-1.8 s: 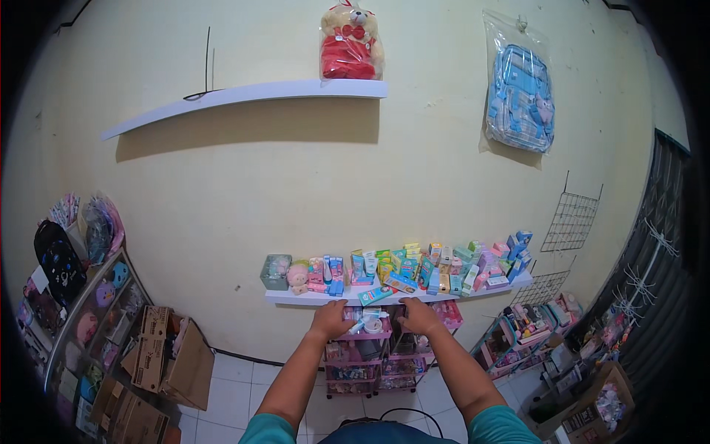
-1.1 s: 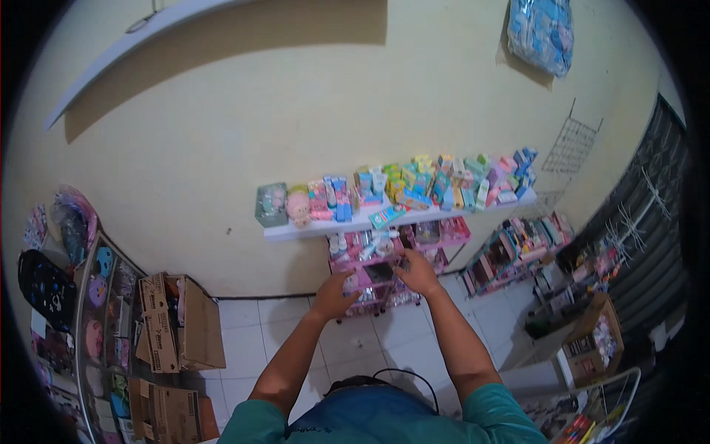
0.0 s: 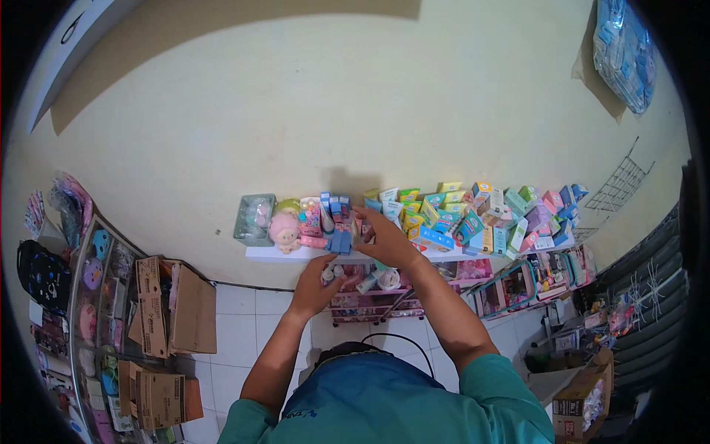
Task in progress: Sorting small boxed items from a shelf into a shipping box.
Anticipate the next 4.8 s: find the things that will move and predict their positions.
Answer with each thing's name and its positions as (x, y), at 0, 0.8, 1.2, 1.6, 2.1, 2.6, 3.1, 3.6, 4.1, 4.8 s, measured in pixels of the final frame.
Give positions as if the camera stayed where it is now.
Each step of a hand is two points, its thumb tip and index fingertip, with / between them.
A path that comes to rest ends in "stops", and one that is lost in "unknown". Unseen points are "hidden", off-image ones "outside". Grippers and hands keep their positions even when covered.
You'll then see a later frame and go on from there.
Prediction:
teal toothpaste tube: (399, 252) (399, 252) (399, 252) (392, 255) (390, 256) (380, 254) (384, 243) (381, 238) stops
small gold tube: (359, 220) (345, 230) (322, 241) (307, 240) (310, 242) (310, 243) (315, 244) (315, 243) (319, 241) (323, 228)
left hand: (343, 279)/(334, 255) (348, 262)/(340, 232) (326, 255)/(323, 240) (313, 252)/(311, 239) (317, 254)/(314, 241) (317, 256)/(314, 244) (321, 257)/(319, 244) (321, 256)/(320, 243) (323, 255)/(321, 242) (324, 243)/(323, 229)
right hand: (358, 247)/(356, 208) (338, 241)/(350, 218) (319, 253)/(331, 231) (401, 264)/(404, 255) (408, 267)/(399, 249) (393, 264)/(382, 241) (384, 260)/(385, 232) (373, 253)/(384, 232) (375, 250)/(386, 244) (379, 247)/(388, 236)

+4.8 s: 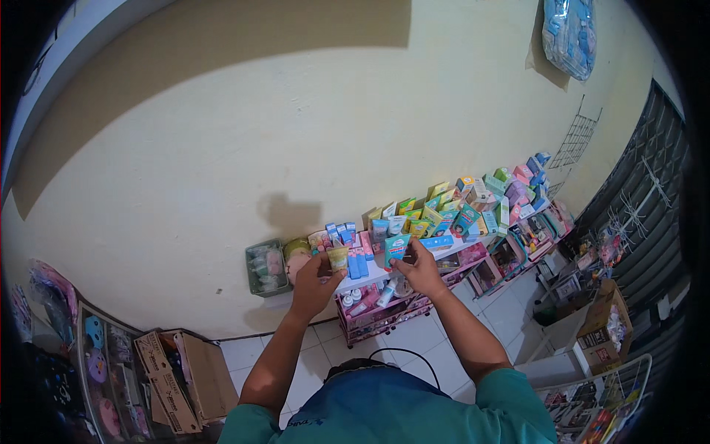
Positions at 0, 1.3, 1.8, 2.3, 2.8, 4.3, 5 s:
teal toothpaste tube: (395, 249) (549, 284) (585, 290) (607, 307) (623, 327) (613, 342) (625, 330)
small gold tube: (338, 259) (521, 270) (570, 261) (602, 277) (624, 297) (617, 338) (627, 329)
left hand: (344, 273)/(337, 259) (510, 281)/(510, 269) (560, 272)/(562, 264) (593, 286)/(595, 281) (615, 304)/(618, 302) (609, 342)/(612, 340) (610, 335)/(609, 339)
right hand: (393, 260)/(397, 247) (538, 293)/(543, 283) (575, 299)/(579, 294) (596, 315)/(599, 315) (611, 334)/(615, 336) (603, 347)/(603, 356) (599, 346)/(597, 356)

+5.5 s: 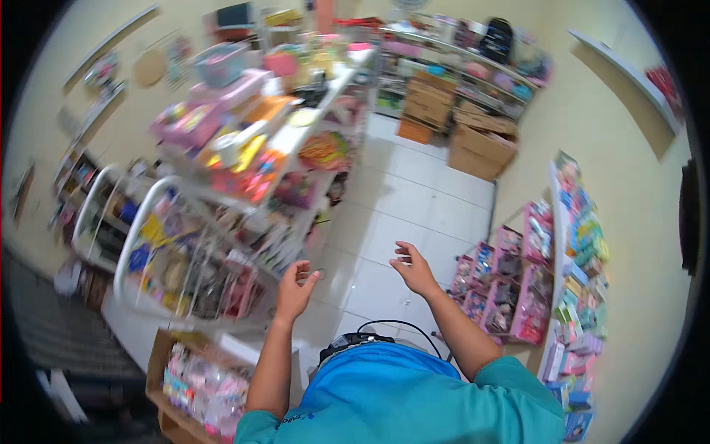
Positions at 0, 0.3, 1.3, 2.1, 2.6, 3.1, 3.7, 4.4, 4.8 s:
blue, white and orange carton: (570, 238) (570, 238) (570, 238) (570, 238) (566, 241) (562, 222) (550, 192) (549, 188) (553, 186)
pair of slim blue and pink boxes: (565, 199) (565, 199) (565, 199) (565, 199) (565, 199) (565, 199) (565, 199) (562, 198) (553, 184)
left hand: (316, 274)/(308, 264) (400, 221)/(395, 211) (492, 185)/(494, 181) (534, 196)/(538, 196) (548, 203)/(553, 208) (549, 209)/(555, 214) (547, 192)/(550, 194) (548, 186)/(548, 191) (551, 182)/(549, 191)
right hand: (390, 262)/(396, 245) (449, 235)/(460, 224) (510, 239)/(523, 245) (538, 240)/(549, 248) (555, 252)/(566, 252) (551, 232)/(557, 234) (550, 212)/(558, 216) (553, 204)/(559, 207) (545, 185)/(552, 189)

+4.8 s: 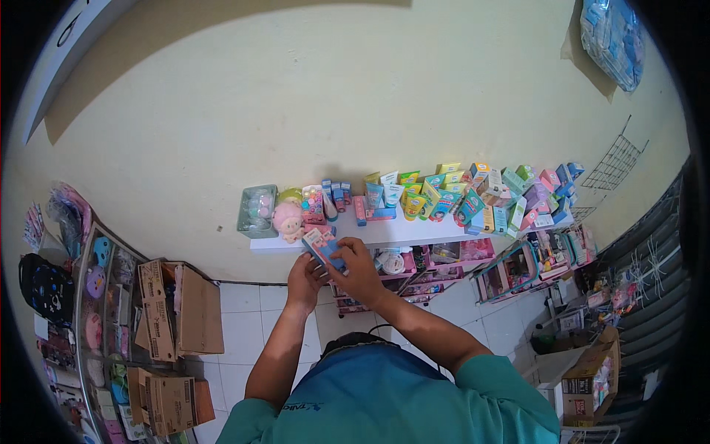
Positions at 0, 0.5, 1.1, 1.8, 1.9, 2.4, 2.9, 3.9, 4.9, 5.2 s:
blue, white and orange carton: (317, 246) (309, 248) (302, 248) (300, 245) (303, 245) (368, 252) (482, 281) (591, 335) (602, 383) (590, 388)
pair of slim blue and pink boxes: (328, 253) (322, 259) (314, 265) (309, 264) (311, 263) (375, 273) (490, 301) (599, 334) (613, 374) (604, 378)
slim pink and blue boxes: (380, 213) (380, 213) (379, 217) (355, 212) (356, 218) (412, 271) (511, 331) (586, 366) (598, 391) (590, 391)
left hand: (310, 252)/(317, 250) (316, 254)/(312, 251) (311, 256)/(306, 252) (307, 254)/(302, 249) (310, 254)/(305, 248) (373, 264)/(369, 254) (483, 294)/(479, 287) (588, 338)/(586, 335) (600, 382)/(597, 384) (591, 385)/(587, 388)
right hand: (330, 267)/(336, 255) (328, 269)/(333, 251) (381, 226)/(379, 216) (355, 225)/(363, 211) (358, 231)/(367, 217) (409, 277)/(419, 252) (505, 333)/(514, 317) (579, 367)/(581, 371) (593, 390)/(586, 402) (585, 389)/(579, 402)

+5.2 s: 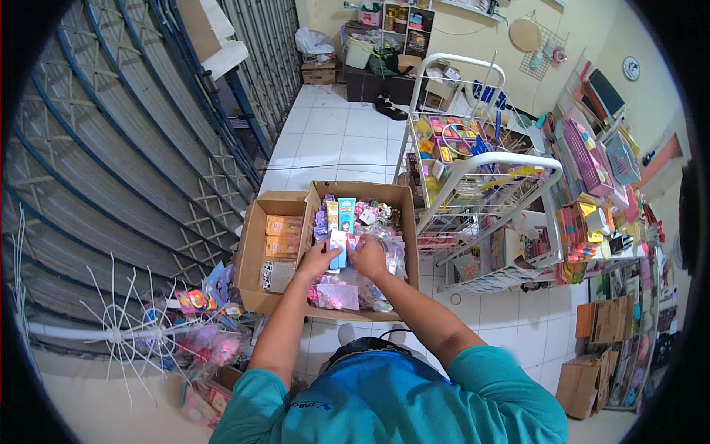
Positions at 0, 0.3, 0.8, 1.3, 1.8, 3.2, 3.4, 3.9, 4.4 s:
blue, white and orange carton: (337, 242) (335, 248) (328, 256) (332, 252) hidden hidden hidden hidden hidden
pair of slim blue and pink boxes: (338, 254) (335, 259) (329, 269) (340, 259) (340, 259) hidden hidden hidden hidden
left hand: (339, 248)/(338, 243) (339, 256)/(335, 250) (333, 262)/(328, 258) (337, 247)/(330, 233) (480, 311)/(483, 291) (577, 412)/(579, 414) (573, 425)/(574, 428) outside outside
right hand: (348, 251)/(362, 234) (349, 250)/(365, 235) (342, 255)/(358, 245) (369, 261)/(376, 248) (487, 320)/(509, 305) outside outside outside unknown

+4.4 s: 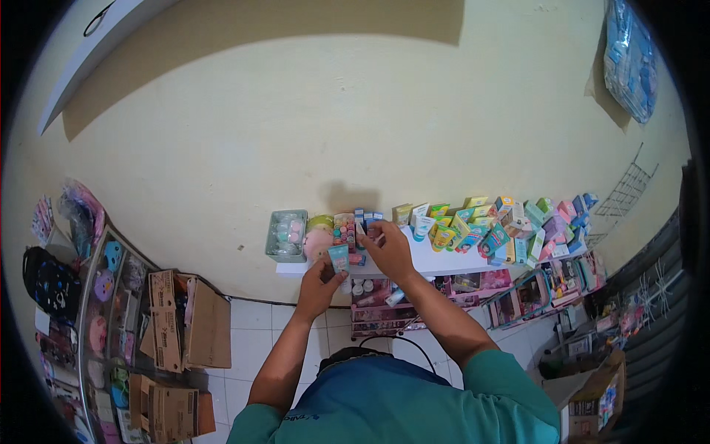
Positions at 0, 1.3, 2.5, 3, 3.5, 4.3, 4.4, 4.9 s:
light blue tube with white cap: (339, 262) (359, 266) (375, 287) (480, 335) (565, 363) (613, 378) (614, 382) (609, 405)
white tube with teal cap: (361, 233) (367, 267) (387, 290) (491, 343) (570, 370) (613, 384) (614, 388) (607, 410)
pair of white and teal tubes: (422, 223) (419, 225) (413, 304) (501, 360) (566, 393) (599, 403) (599, 407) (593, 422)
left hand: (346, 274)/(343, 261) (357, 279)/(359, 270) (375, 288)/(380, 283) (486, 336)/(488, 333) (569, 365)/(568, 363) (613, 380)/(611, 381) (614, 384)/(612, 384) (607, 406)/(606, 407)
right hand: (363, 237)/(371, 232) (426, 222)/(424, 214) (424, 302)/(427, 291) (510, 358)/(517, 342) (574, 390)/(575, 384) (603, 405)/(603, 405) (602, 410)/(601, 410) (595, 426)/(593, 427)

